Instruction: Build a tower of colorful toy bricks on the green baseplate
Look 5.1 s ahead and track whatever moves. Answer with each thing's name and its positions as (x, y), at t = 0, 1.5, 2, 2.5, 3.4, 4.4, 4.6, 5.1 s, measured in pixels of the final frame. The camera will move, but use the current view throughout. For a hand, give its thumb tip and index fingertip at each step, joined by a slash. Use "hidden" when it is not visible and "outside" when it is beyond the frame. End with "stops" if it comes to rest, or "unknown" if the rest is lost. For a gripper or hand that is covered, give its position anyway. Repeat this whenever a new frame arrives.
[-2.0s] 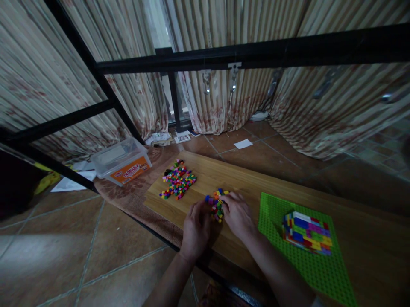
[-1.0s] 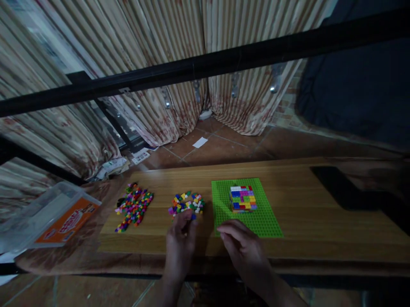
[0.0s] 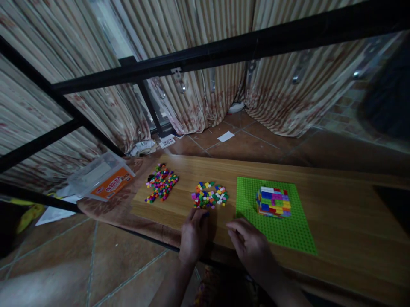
purple brick: (197, 203) (201, 204) (240, 238) (247, 261) (209, 232) (263, 197) stops
magenta brick: hidden (204, 203) (246, 240) (287, 270) hidden hidden hidden hidden
left hand: (204, 217)/(209, 214) (202, 208)/(201, 204) (242, 249)/(245, 241) (256, 274)/(244, 252) (216, 236)/(211, 232) (264, 200)/(266, 198) (266, 198)/(269, 198) (266, 198)/(270, 198)
right hand: (232, 230)/(225, 229) (225, 219)/(220, 211) (249, 246)/(242, 240) (298, 281)/(283, 265) (227, 212)/(220, 214) (293, 246)/(282, 239) (305, 241)/(294, 233) (306, 212)/(297, 208)

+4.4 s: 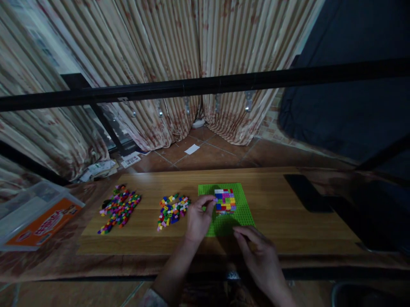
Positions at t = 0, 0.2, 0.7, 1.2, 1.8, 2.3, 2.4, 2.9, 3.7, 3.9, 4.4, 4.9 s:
left hand: (215, 203)/(217, 200) (217, 200)/(220, 200) (217, 200)/(221, 200) (216, 200)/(220, 200) (216, 201)/(219, 199) (218, 199)/(216, 199) (218, 199)/(216, 200) (210, 194)/(211, 200) (199, 228)/(200, 232) (180, 238)/(181, 241) (161, 237)/(162, 234) (162, 231)/(163, 221)
right hand: (236, 235)/(231, 232) (243, 228)/(237, 224) (241, 204)/(237, 203) (222, 195)/(224, 185) (220, 197)/(222, 188) (220, 198)/(222, 188) (220, 198)/(222, 188) (233, 193)/(234, 187) (219, 232)/(216, 227) (195, 233)/(191, 233) (180, 225)/(174, 225) (168, 211)/(164, 210)

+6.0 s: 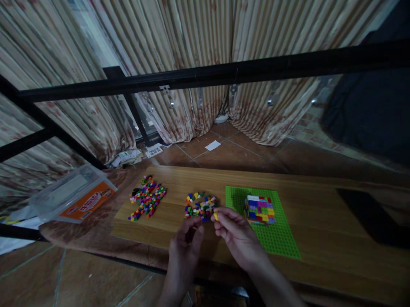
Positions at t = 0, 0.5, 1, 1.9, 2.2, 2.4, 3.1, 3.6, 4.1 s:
small yellow brick: (216, 217) (252, 236) (265, 250) (260, 208) stops
left hand: (202, 228)/(200, 221) (259, 240)/(254, 239) (270, 252)/(261, 234) (268, 235)/(262, 209) (268, 235)/(259, 208) (268, 235)/(260, 209) (268, 237)/(260, 211) (207, 235)/(210, 226) (185, 207)/(188, 201)
right hand: (218, 216)/(215, 213) (257, 246)/(246, 237) (270, 257)/(258, 251) (265, 212)/(260, 206) (269, 206)/(269, 196) (264, 206)/(268, 193) (263, 207)/(267, 193) (270, 213)/(279, 200) (279, 234)/(281, 223)

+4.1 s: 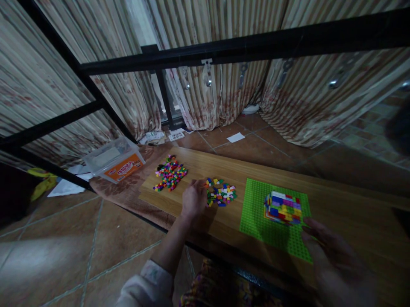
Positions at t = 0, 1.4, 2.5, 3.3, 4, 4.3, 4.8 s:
square yellow brick: hidden (258, 213) (282, 203) hidden hidden hidden (282, 208)
left hand: (203, 188)/(207, 183) (259, 218)/(258, 209) (280, 223)/(284, 206) (280, 226)/(282, 209) (278, 230)/(277, 207) (278, 227)/(278, 207) (248, 234)/(253, 220)
right hand: (303, 233)/(307, 223) (271, 229)/(271, 213) (288, 207)/(279, 201) (285, 207)/(277, 206) (292, 219)/(279, 205) (289, 220)/(278, 205) (302, 240)/(291, 221)

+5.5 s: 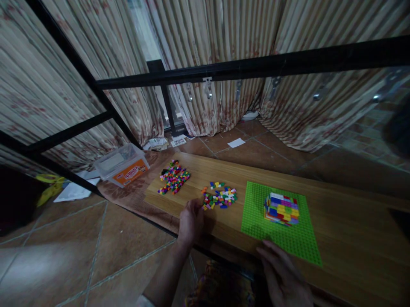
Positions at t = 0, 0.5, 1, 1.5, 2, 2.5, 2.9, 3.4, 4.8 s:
lime green brick: hidden hidden (237, 226) (243, 238) (249, 250) (230, 212) (235, 212) (252, 223) hidden
small dark blue brick: hidden hidden (233, 225) (235, 235) (237, 245) hidden hidden hidden hidden
left hand: (200, 208)/(201, 201) (204, 195)/(209, 193) (237, 228)/(236, 222) (246, 254)/(248, 258) (241, 245)/(240, 246) (214, 220)/(217, 215) (214, 203)/(219, 198) (244, 223)/(245, 219) (202, 216)/(202, 200)
right hand: (267, 264)/(258, 252) (262, 264)/(254, 253) (247, 235)/(243, 227) (247, 251)/(244, 258) (250, 246)/(246, 251) (228, 213)/(228, 210) (240, 215)/(236, 210) (256, 224)/(250, 221) (239, 200)/(233, 190)

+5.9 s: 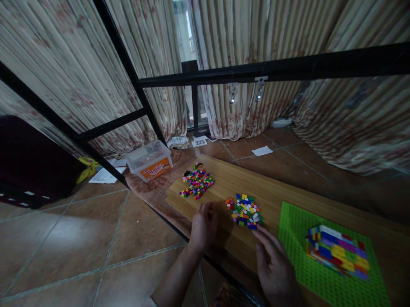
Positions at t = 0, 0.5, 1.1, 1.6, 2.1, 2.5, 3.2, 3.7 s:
small orange brick: hidden hidden hidden hidden hidden hidden (246, 214) (288, 251)
left hand: (214, 215)/(216, 206) (230, 223)/(235, 214) (234, 219)/(237, 216) (233, 220)/(238, 210) (235, 223)/(242, 218) (234, 222)/(240, 216) (233, 219)/(237, 213) (291, 253)/(287, 251)
right hand: (259, 246)/(253, 231) (253, 244)/(244, 232) (252, 233)/(245, 219) (254, 225)/(249, 215) (252, 218)/(247, 212) (253, 220)/(247, 212) (248, 214)/(244, 213) (290, 254)/(282, 251)

